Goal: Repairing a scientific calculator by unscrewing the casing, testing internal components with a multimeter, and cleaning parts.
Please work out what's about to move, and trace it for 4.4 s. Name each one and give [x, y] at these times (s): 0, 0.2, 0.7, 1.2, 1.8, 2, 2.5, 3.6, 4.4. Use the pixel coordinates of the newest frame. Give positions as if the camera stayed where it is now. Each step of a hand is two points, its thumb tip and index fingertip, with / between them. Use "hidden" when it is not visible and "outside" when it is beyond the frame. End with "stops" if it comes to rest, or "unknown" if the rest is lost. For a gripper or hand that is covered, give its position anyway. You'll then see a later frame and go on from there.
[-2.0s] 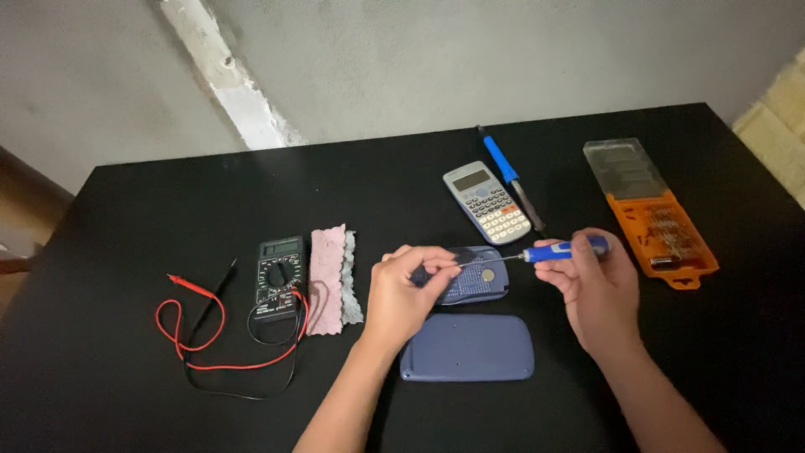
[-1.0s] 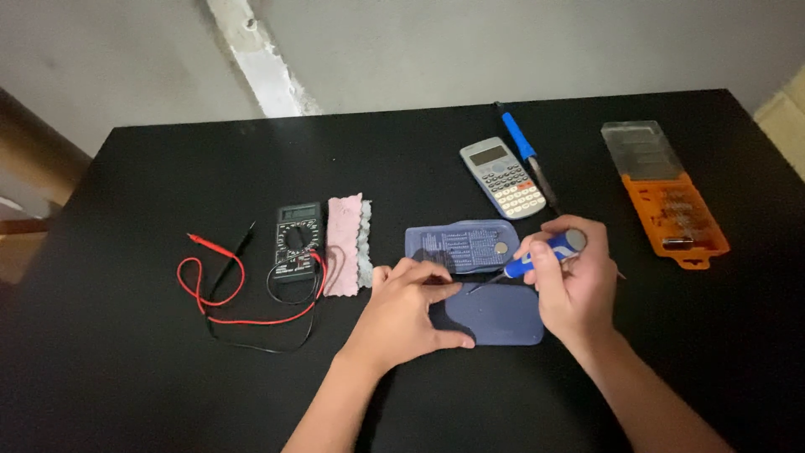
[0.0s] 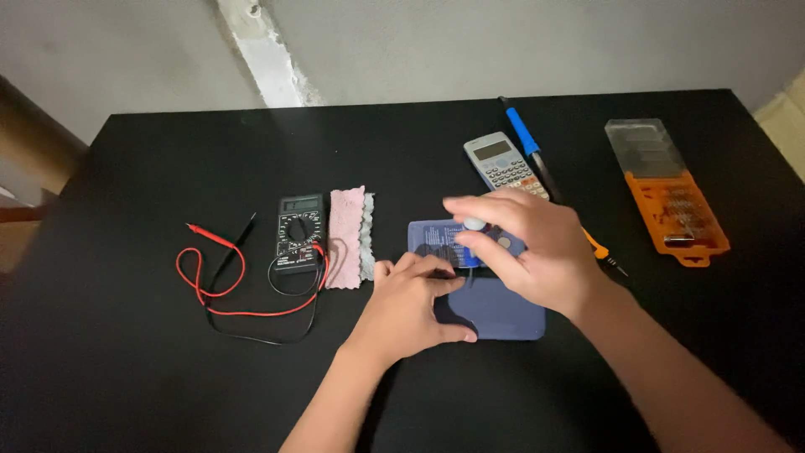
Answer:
blue-handled screwdriver with grey cap: [472, 252] [471, 251] [476, 259] [479, 256] [480, 254] [488, 262] [485, 252] stops
right hand: [471, 233]/[456, 205] [478, 230]/[455, 217] [473, 246]/[463, 228] [487, 242]/[466, 228] [491, 247]/[474, 210] [483, 266]/[480, 225] [501, 248]/[480, 200] [512, 243]/[487, 213] [502, 251]/[482, 219]

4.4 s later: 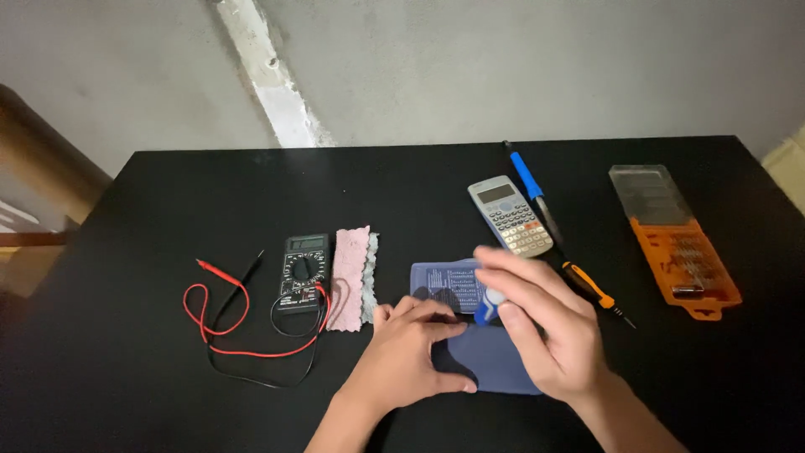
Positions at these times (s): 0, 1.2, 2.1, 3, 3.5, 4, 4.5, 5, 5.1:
blue-handled screwdriver with grey cap: [487, 310] [494, 308] [495, 299] [544, 262] stops
left hand: [470, 394]/[465, 334] [471, 399]/[464, 337] [471, 399]/[464, 338] [484, 380]/[469, 327] [459, 287]/[469, 276] [462, 284]/[469, 277] [468, 282]/[469, 278] [480, 289]/[479, 273] [482, 285]/[480, 278]
right hand: [501, 308]/[482, 275] [499, 298]/[505, 266] [513, 292]/[500, 254] [577, 248]/[579, 238] [578, 242]/[580, 242] [577, 240]/[580, 239] [580, 239]/[579, 240] stops

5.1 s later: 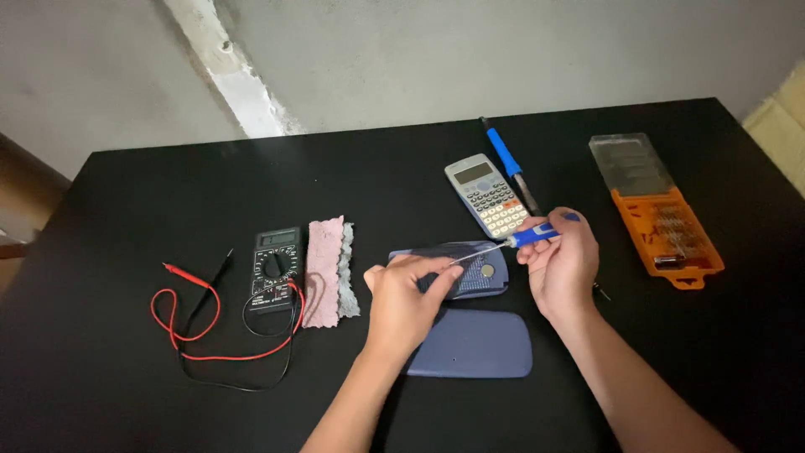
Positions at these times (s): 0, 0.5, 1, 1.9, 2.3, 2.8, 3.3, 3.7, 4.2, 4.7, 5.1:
blue-handled screwdriver with grey cap: [523, 239] [526, 240] [530, 239] [532, 238] [532, 241] [519, 249] [524, 253] [500, 311] [488, 332] [486, 336] [474, 338]
left hand: [460, 273]/[458, 265] [455, 269]/[460, 264] [452, 277]/[461, 270] [454, 270]/[461, 265] [451, 276]/[457, 272] [437, 280]/[439, 284] [429, 284]/[431, 259] [431, 393]/[439, 322] stops
right hand: [562, 214]/[558, 217] [565, 214]/[562, 216] [568, 211]/[567, 211] [572, 212]/[572, 216] [571, 212]/[573, 215] [552, 219]/[567, 216] [563, 222]/[571, 222] [489, 272]/[501, 269] [474, 308]/[487, 298] [472, 316]/[485, 304] [454, 325]/[465, 288]

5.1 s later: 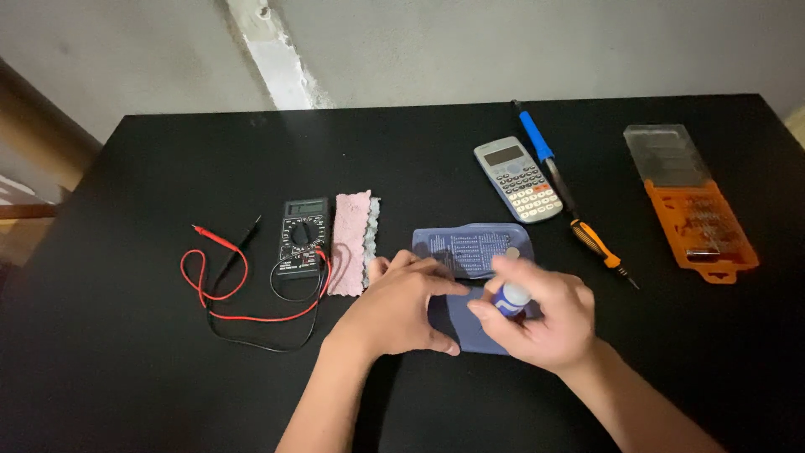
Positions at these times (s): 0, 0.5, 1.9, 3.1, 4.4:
blue-handled screwdriver with grey cap: [506, 306] [490, 298] [501, 308] [501, 306] [491, 325]
right hand: [484, 293]/[500, 255] [500, 308]/[477, 261] [499, 317]/[498, 284] [521, 311]/[508, 282] [511, 339]/[478, 308]

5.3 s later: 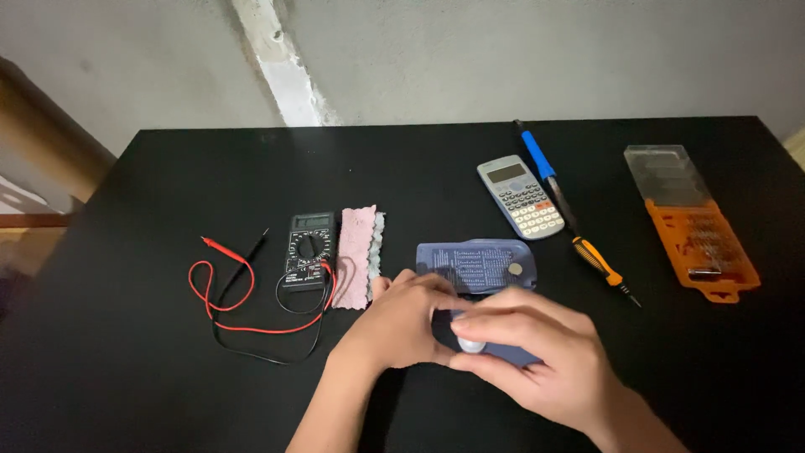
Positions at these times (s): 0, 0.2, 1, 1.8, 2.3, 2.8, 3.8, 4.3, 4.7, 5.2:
blue-handled screwdriver with grey cap: [473, 344] [497, 323] [539, 248] [540, 251] [537, 253] [535, 258] [553, 259] [516, 269] [480, 261] [469, 263]
left hand: [458, 370]/[475, 316] [455, 373]/[467, 311] [439, 280]/[441, 269] [451, 289]/[453, 260] [452, 283]/[459, 277] [450, 287]/[453, 287] [465, 302]/[466, 280] [445, 379]/[431, 298] [441, 373]/[430, 300] [440, 371]/[430, 299]
right hand: [455, 368]/[460, 330] [468, 338]/[501, 301] [586, 233]/[594, 224] [588, 231]/[595, 223] [589, 234]/[594, 223] [581, 244]/[597, 224] [603, 241]/[609, 220] [548, 248]/[564, 220] [496, 239]/[506, 212] [473, 245]/[482, 211]

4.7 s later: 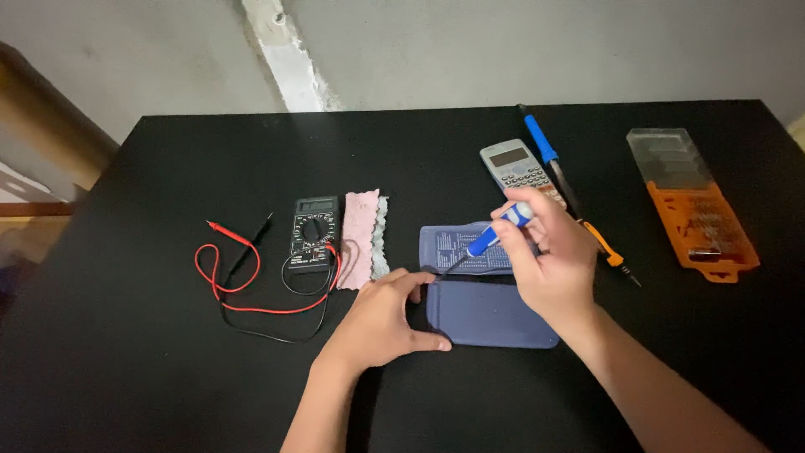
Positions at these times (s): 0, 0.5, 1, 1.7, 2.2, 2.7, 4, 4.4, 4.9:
blue-handled screwdriver with grey cap: [483, 242] [472, 244] [456, 245] [451, 248] [436, 251] [435, 254] [433, 255] [439, 259] [440, 241]
right hand: [499, 219]/[510, 191] [476, 225]/[486, 190] [456, 231]/[458, 194] [448, 233]/[444, 202] [441, 235]/[419, 211] [425, 258]/[418, 224] [430, 243]/[417, 210] [427, 251]/[426, 225] [445, 226]/[427, 187]

